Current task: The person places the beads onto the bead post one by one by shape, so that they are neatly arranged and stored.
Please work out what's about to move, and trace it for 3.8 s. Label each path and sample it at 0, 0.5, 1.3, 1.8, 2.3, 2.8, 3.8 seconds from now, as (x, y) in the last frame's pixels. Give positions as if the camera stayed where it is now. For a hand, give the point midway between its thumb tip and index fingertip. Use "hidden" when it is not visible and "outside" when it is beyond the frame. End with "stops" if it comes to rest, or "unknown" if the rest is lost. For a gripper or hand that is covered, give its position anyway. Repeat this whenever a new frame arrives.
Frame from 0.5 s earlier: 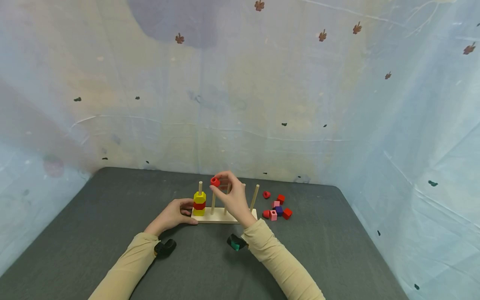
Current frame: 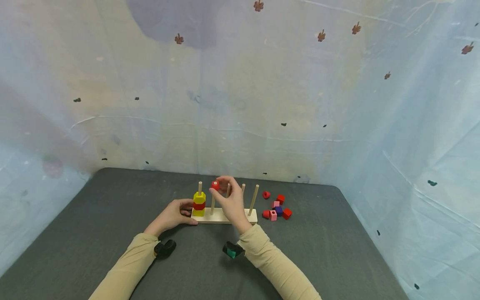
red round bead: (215, 186) (214, 199) (213, 212) stops
right hand: (210, 185) (209, 198) (209, 211) (213, 208) (231, 217) (260, 212) (262, 213)

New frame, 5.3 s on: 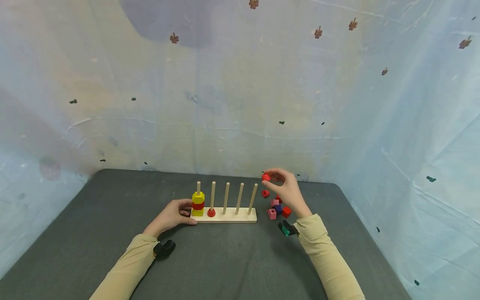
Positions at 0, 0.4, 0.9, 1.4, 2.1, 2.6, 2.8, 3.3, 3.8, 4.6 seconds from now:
red round bead: (266, 178) (247, 168) (221, 174) (213, 180) (213, 183) (212, 197) (212, 204) (212, 209) stops
right hand: (260, 179) (243, 170) (216, 175) (207, 180) (208, 184) (209, 193) (209, 199) (209, 206) (220, 211) (256, 204)

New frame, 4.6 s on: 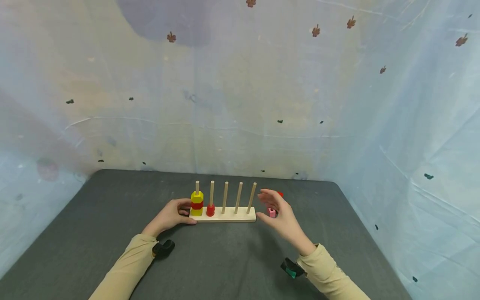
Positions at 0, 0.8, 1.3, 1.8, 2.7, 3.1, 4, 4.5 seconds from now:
red round bead: (264, 192) (264, 192) (264, 192) (264, 192) (264, 195) (262, 195) (271, 189) (274, 184)
right hand: (255, 203) (263, 181) (261, 189) (261, 193) (260, 196) (258, 196) (266, 191) (269, 186)

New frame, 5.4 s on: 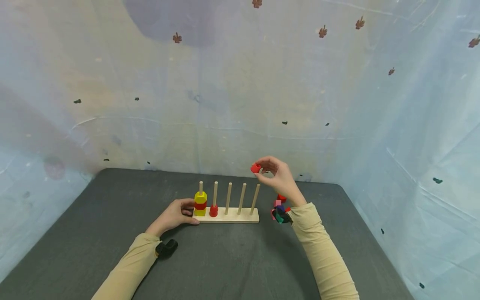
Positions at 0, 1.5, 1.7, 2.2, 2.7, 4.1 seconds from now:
red round bead: (256, 168) (216, 182) (216, 184) (216, 185) (216, 192) (214, 205)
right hand: (253, 170) (210, 184) (210, 185) (211, 186) (210, 192) (218, 204)

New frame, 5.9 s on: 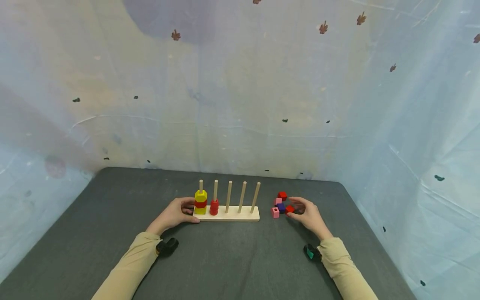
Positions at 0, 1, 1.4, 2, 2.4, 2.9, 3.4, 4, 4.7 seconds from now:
red square block bead: (289, 210) (293, 208) (296, 196) (284, 180) (266, 173) (248, 169) (233, 174) (229, 181) (229, 194)
right hand: (286, 207) (289, 207) (291, 197) (280, 181) (263, 174) (244, 170) (229, 176) (226, 182) (225, 194)

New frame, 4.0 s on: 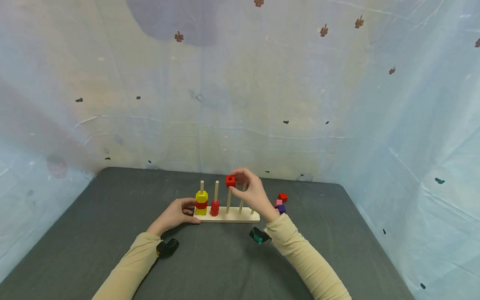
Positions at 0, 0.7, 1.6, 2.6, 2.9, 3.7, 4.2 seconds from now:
red square block bead: (230, 181) (230, 194) (228, 210) stops
right hand: (227, 182) (226, 194) (226, 209) (238, 214) (253, 213) (278, 200) (278, 206)

